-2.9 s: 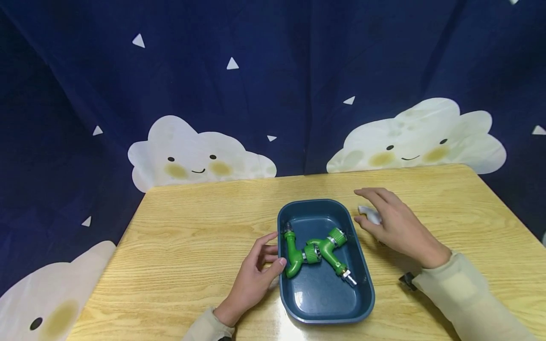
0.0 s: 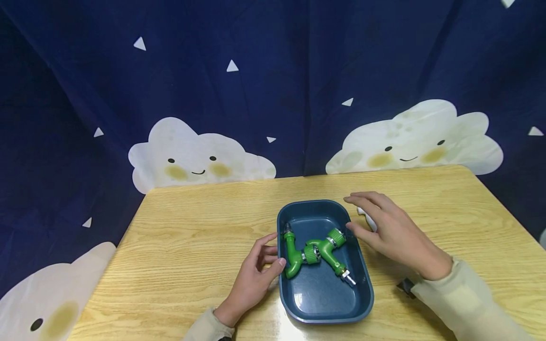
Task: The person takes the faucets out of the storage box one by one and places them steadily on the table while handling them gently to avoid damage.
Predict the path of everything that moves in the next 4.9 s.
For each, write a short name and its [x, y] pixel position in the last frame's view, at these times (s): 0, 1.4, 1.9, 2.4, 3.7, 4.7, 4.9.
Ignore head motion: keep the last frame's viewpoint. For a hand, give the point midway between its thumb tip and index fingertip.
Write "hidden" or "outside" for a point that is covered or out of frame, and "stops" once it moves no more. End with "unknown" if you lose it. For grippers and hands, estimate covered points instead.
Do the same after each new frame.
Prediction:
right hand: [349, 213] [341, 223] [340, 224] [340, 226] [334, 234] [328, 239] [328, 240]

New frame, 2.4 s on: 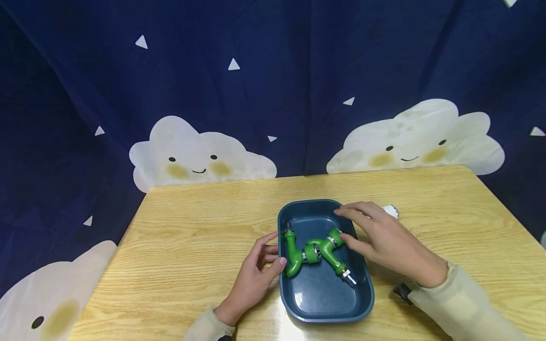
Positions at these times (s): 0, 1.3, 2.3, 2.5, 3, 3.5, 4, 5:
right hand: [340, 225] [335, 233] [329, 239] [329, 239] [328, 241] [326, 244] [323, 246] [319, 249]

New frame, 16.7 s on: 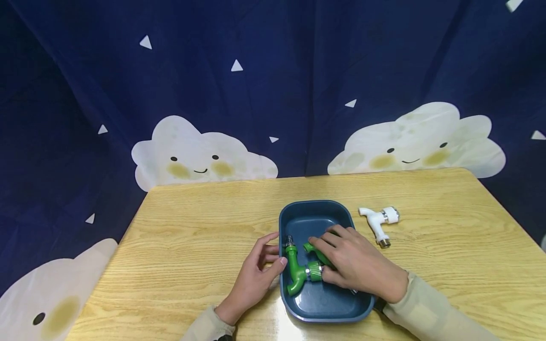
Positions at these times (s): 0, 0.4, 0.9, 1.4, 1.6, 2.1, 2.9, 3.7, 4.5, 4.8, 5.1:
green faucet with metal nozzle: [326, 257] [326, 256] [326, 257] [328, 255] [328, 254] [330, 253] [332, 250] [335, 247] [338, 245] [340, 243] [342, 240]
right hand: [317, 252] [317, 253] [317, 252] [318, 249] [319, 248] [320, 247] [323, 244] [325, 241] [330, 238] [331, 236] [334, 233]

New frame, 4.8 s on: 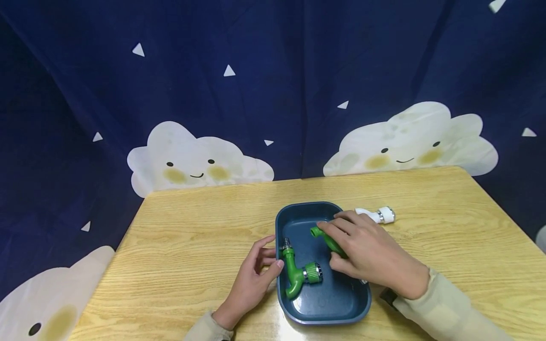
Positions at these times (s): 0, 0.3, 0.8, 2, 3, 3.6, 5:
green faucet with metal nozzle: [336, 243] [338, 241] [342, 236] [350, 229] [354, 225] [356, 224] [363, 218]
right hand: [327, 237] [329, 234] [334, 229] [341, 221] [346, 218] [347, 216] [356, 211]

